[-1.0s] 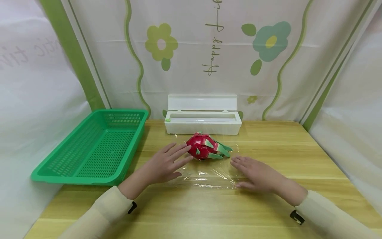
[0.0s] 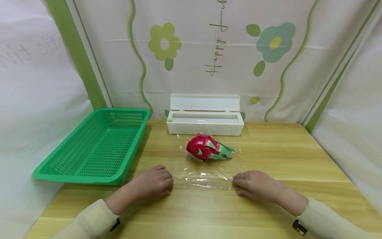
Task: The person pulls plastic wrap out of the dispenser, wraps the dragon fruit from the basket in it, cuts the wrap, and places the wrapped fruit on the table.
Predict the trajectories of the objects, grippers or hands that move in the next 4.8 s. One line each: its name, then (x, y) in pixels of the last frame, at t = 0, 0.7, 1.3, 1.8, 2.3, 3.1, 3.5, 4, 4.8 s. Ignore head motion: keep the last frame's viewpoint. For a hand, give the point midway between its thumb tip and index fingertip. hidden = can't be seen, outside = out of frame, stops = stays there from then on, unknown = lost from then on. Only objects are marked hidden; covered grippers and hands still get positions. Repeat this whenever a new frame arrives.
clear plastic wrap sheet: (204, 166) (204, 166) (204, 165) (204, 161) (206, 153) (206, 148) stops
left hand: (170, 190) (163, 187) (165, 185) (164, 174) (164, 163) (169, 147) (170, 142) (189, 154) (195, 160)
right hand: (235, 189) (237, 189) (237, 186) (240, 179) (244, 167) (240, 154) (237, 150) (235, 148) (233, 146)

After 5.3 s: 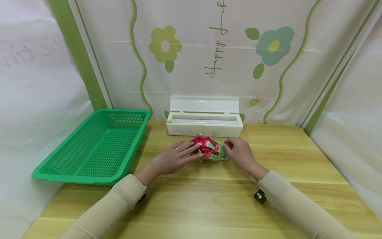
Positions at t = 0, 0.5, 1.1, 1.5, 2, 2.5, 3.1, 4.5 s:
left hand: (193, 160) (193, 159) (195, 155) (195, 157) (196, 155) (198, 149) (199, 143) (198, 142)
right hand: (225, 145) (219, 148) (214, 155) (213, 155) (213, 155) (212, 150) stops

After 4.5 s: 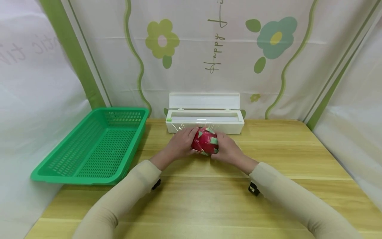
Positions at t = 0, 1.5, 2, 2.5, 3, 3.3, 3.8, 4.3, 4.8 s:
right hand: (213, 145) (214, 153) (213, 154) (214, 155) (214, 149) (212, 147) stops

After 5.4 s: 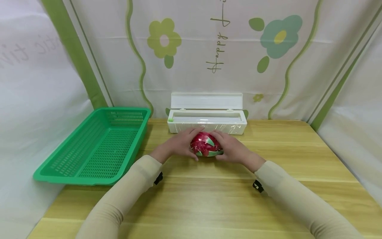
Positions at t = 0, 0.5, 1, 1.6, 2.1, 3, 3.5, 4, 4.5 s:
left hand: (202, 144) (200, 144) (202, 142) (204, 142) (204, 142) (206, 139) (206, 139) (205, 138) (199, 134)
right hand: (212, 145) (211, 145) (212, 143) (210, 141) (214, 142) (217, 138) (218, 138) (217, 138) (215, 135)

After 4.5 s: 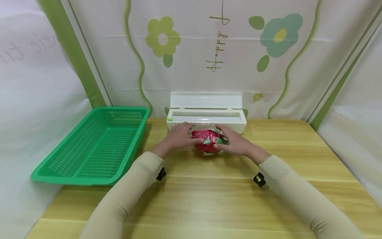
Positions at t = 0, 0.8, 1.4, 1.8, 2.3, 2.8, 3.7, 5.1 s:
red dragon fruit: (208, 141) (198, 141) stops
clear plastic wrap sheet: (206, 136) (188, 140) stops
left hand: (199, 134) (172, 121) (169, 120) (173, 120) stops
right hand: (215, 135) (201, 125) (189, 122) (180, 119) (174, 118) (172, 117) (168, 121) (175, 121)

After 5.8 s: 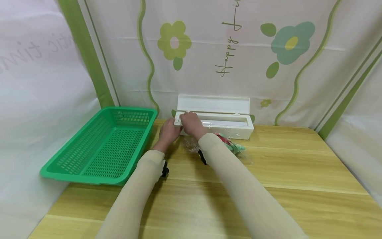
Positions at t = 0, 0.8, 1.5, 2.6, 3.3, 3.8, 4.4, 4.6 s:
small green slide cutter: (182, 121) (183, 122) (186, 122) (192, 122) (207, 122) (210, 122) (216, 122) (219, 122)
right hand: (184, 124) (185, 124) (188, 124) (196, 125) (211, 126) (214, 126) (219, 125) (221, 125)

